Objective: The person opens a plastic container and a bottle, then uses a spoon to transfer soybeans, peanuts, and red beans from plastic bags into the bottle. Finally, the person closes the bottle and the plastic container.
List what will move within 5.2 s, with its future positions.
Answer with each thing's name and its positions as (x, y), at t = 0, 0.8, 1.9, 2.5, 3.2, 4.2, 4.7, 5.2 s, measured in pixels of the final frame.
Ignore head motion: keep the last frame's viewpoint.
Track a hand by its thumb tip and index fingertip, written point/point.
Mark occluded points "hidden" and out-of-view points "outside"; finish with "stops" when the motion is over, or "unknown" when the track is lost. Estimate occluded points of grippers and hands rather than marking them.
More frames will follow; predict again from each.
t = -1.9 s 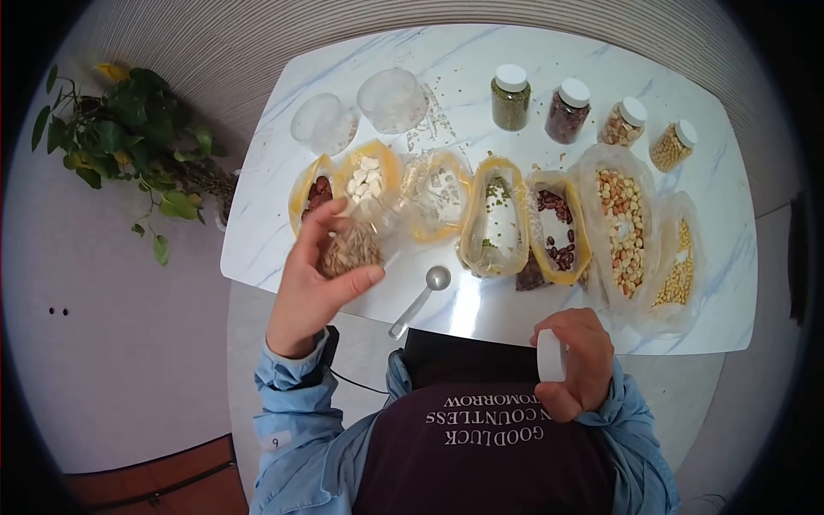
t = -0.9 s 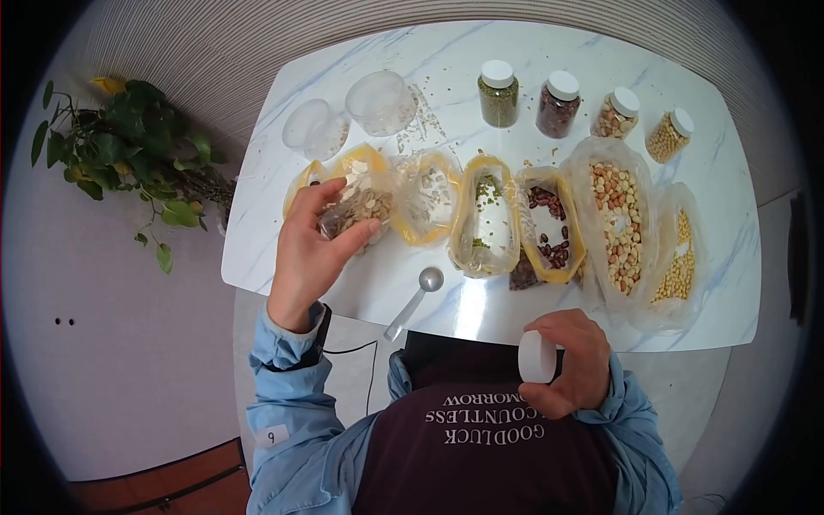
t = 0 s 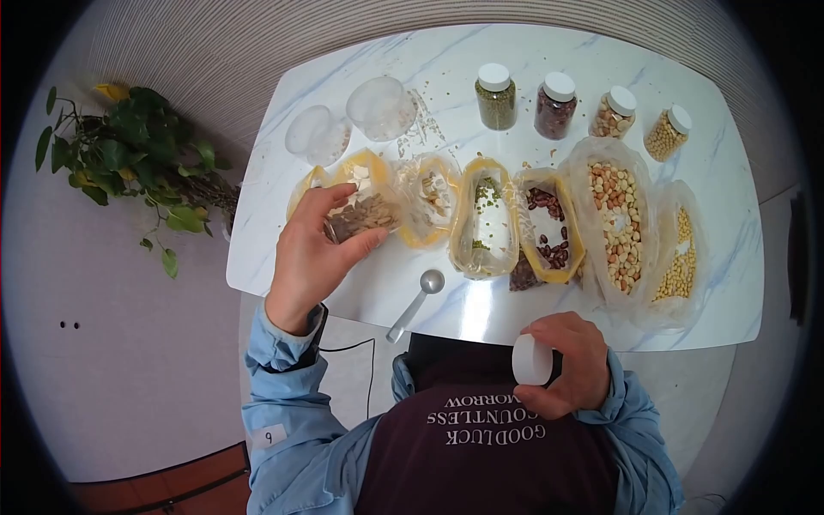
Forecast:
clear plastic jar for tan grains: (367, 212) (366, 209) (375, 200) (382, 203) (396, 196) (400, 189) (399, 184) (397, 180)
left hand: (380, 235)/(349, 191) (381, 234)/(348, 188) (386, 227)/(359, 170) (384, 235)/(366, 172) (388, 228)/(394, 162) (389, 222)/(387, 132) (408, 219)/(386, 170) (410, 212)/(376, 152)

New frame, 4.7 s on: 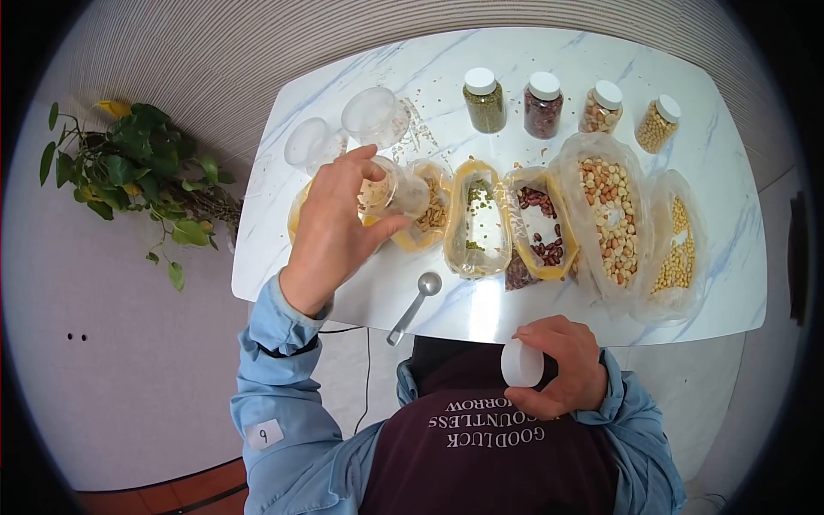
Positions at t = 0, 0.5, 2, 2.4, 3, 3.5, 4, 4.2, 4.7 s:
clear plastic jar for tan grains: (389, 189) (387, 185) (376, 180) (359, 176) (438, 320) (441, 364) (436, 390) (436, 382) (436, 392)
white screw lid: (521, 363) (521, 363) (517, 365) (515, 363) (519, 338) (496, 370) (481, 411) (490, 399) (493, 404)
left hand: (399, 222)/(375, 176) (401, 216)/(366, 160) (382, 186)/(338, 155) (363, 177)/(308, 133) (412, 339)/(407, 275) (418, 335)/(442, 337) (438, 337)/(462, 390) (434, 333)/(469, 380) (427, 348)/(471, 381)
right hand: (500, 391)/(519, 332) (501, 391)/(518, 332) (499, 392)/(512, 333) (497, 392)/(512, 333) (499, 362)/(520, 307) (492, 385)/(483, 368) (495, 426)/(476, 428) (495, 409)/(477, 412) (503, 414)/(481, 417)

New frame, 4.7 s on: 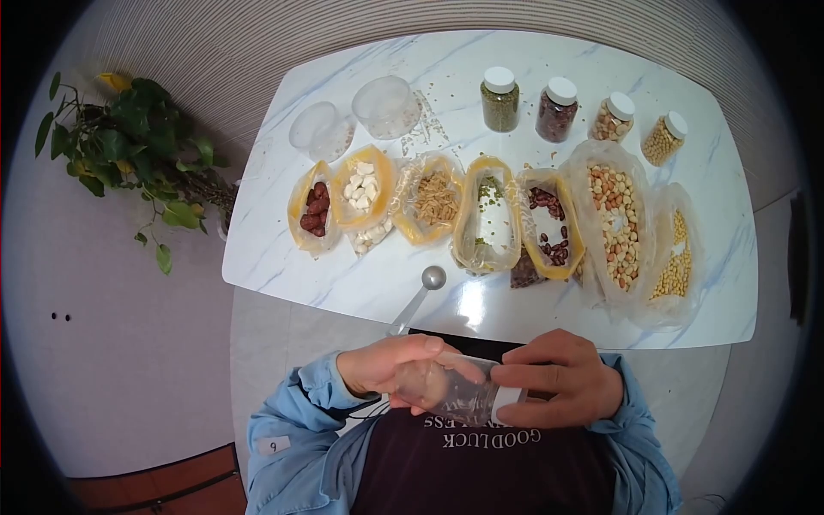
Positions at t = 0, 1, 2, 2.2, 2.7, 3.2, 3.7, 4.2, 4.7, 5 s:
clear plastic jar for tan grains: (447, 388) (465, 351) (406, 60) (439, 80) (447, 99) (454, 104) (444, 105) (433, 107) stops
white screw lid: (507, 399) (528, 352) (389, 25) (432, 56) (434, 74) (442, 77) (434, 79) (425, 81) stops
clear plastic jar of mung beans: (500, 106) (500, 106) (500, 106) (500, 106) (500, 106) (500, 106) (500, 106) (507, 113) (511, 148) (488, 360)
white screw lid: (498, 79) (498, 79) (498, 79) (498, 79) (498, 79) (498, 79) (498, 79) (508, 89) (465, 104) (462, 368)
left hand: (439, 341)/(478, 377) (453, 393)/(470, 323) (428, 89)/(388, 48) (446, 111)/(416, 68) (446, 123)/(417, 74) (449, 91)/(445, 66) (488, 102)/(479, 56) (508, 118)/(502, 75) (509, 178)/(472, 71) (466, 408)/(491, 342)
right hand: (515, 410)/(498, 412) (506, 390)/(524, 332) (509, 381)/(531, 366) (516, 378)/(538, 364) (514, 377)/(536, 363) (513, 386)/(533, 373) (511, 389)/(530, 377) (512, 393)/(531, 381) (515, 384)/(528, 364) (500, 403)/(516, 324)

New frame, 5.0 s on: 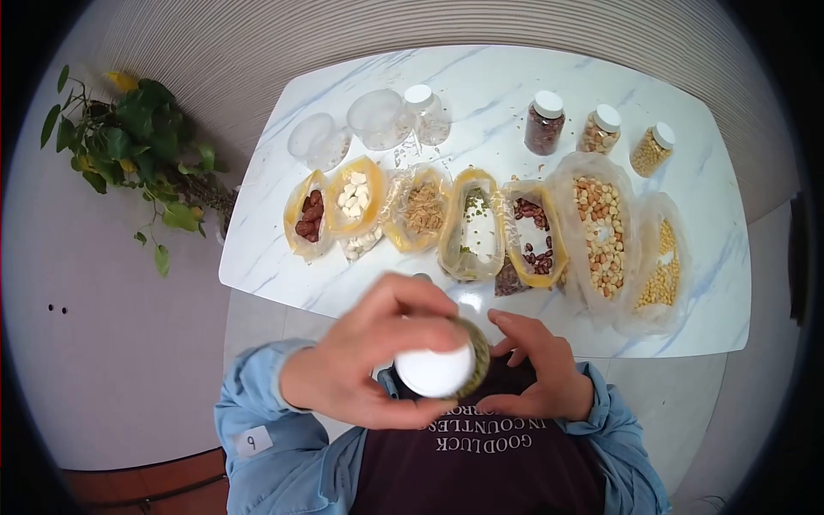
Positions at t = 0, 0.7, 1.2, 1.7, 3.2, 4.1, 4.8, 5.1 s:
clear plastic jar of mung beans: (461, 357) (478, 360) (480, 364) (476, 387) (453, 350) (415, 224) stops
white screw lid: (434, 362) (479, 370) (508, 367) (506, 392) (549, 346) (544, 352) (538, 352) (537, 353)
left hand: (441, 404)/(459, 336) (476, 408)/(484, 318) (475, 388)/(492, 326) (470, 413)/(502, 349) (449, 397)/(465, 302) (420, 259)/(401, 204) (419, 258)/(404, 201) (421, 255)/(405, 197)
right hand: (479, 404)/(494, 326) (469, 403)/(479, 319) (477, 402)/(501, 338) (484, 401)/(494, 363) (544, 386)/(562, 334) (536, 385)/(553, 340) (530, 385)/(544, 340) (529, 385)/(544, 342)

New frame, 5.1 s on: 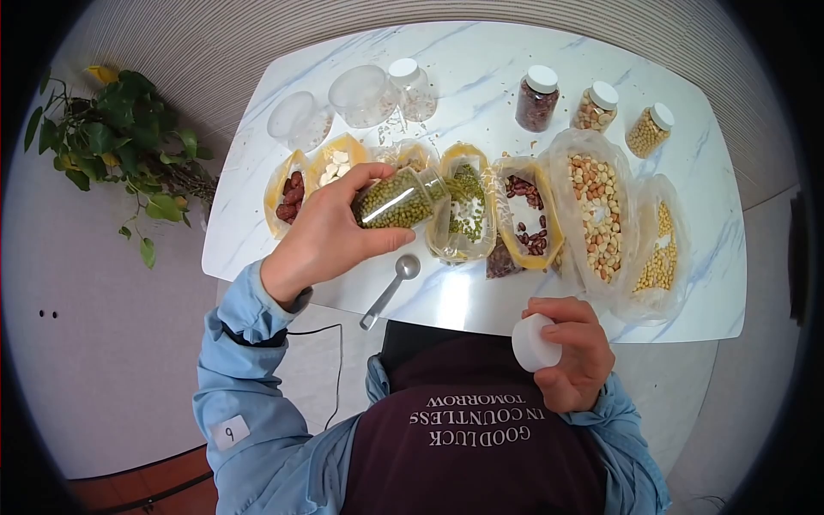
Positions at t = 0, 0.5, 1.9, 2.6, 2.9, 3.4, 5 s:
clear plastic jar of mung beans: (398, 201) (400, 207) (396, 206) (400, 208) (400, 188) (398, 196) (412, 184)
left hand: (407, 236)/(389, 175) (407, 246)/(389, 181) (404, 250)/(385, 179) (406, 250)/(388, 177) (408, 233)/(386, 164) (406, 238)/(387, 169) (417, 229)/(397, 159)

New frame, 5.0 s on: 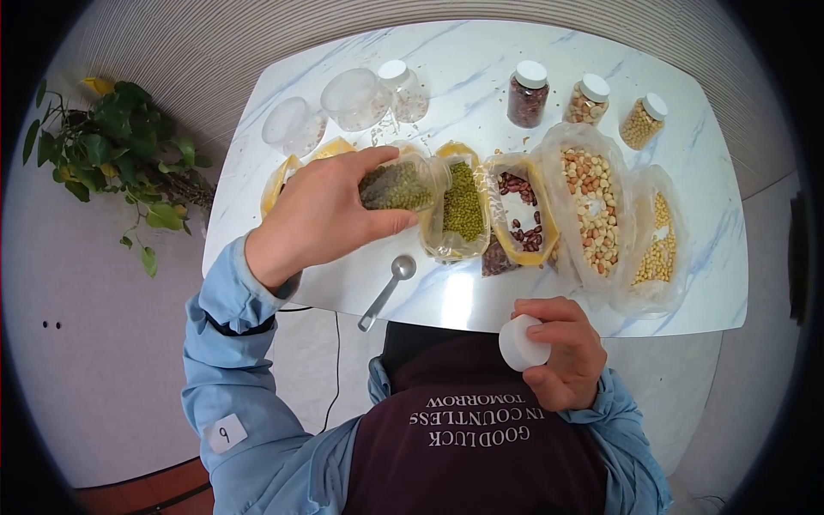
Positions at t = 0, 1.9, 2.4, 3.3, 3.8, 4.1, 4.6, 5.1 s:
clear plastic jar of mung beans: (402, 184) (410, 201) (413, 192) (416, 181) (418, 199) (419, 182) (422, 188) (426, 189)
left hand: (408, 229)/(386, 160) (406, 246)/(394, 171) (407, 238)/(398, 164) (410, 222)/(401, 151) (405, 237)/(405, 166) (405, 222)/(406, 152) (407, 227)/(413, 157) (411, 227)/(419, 161)

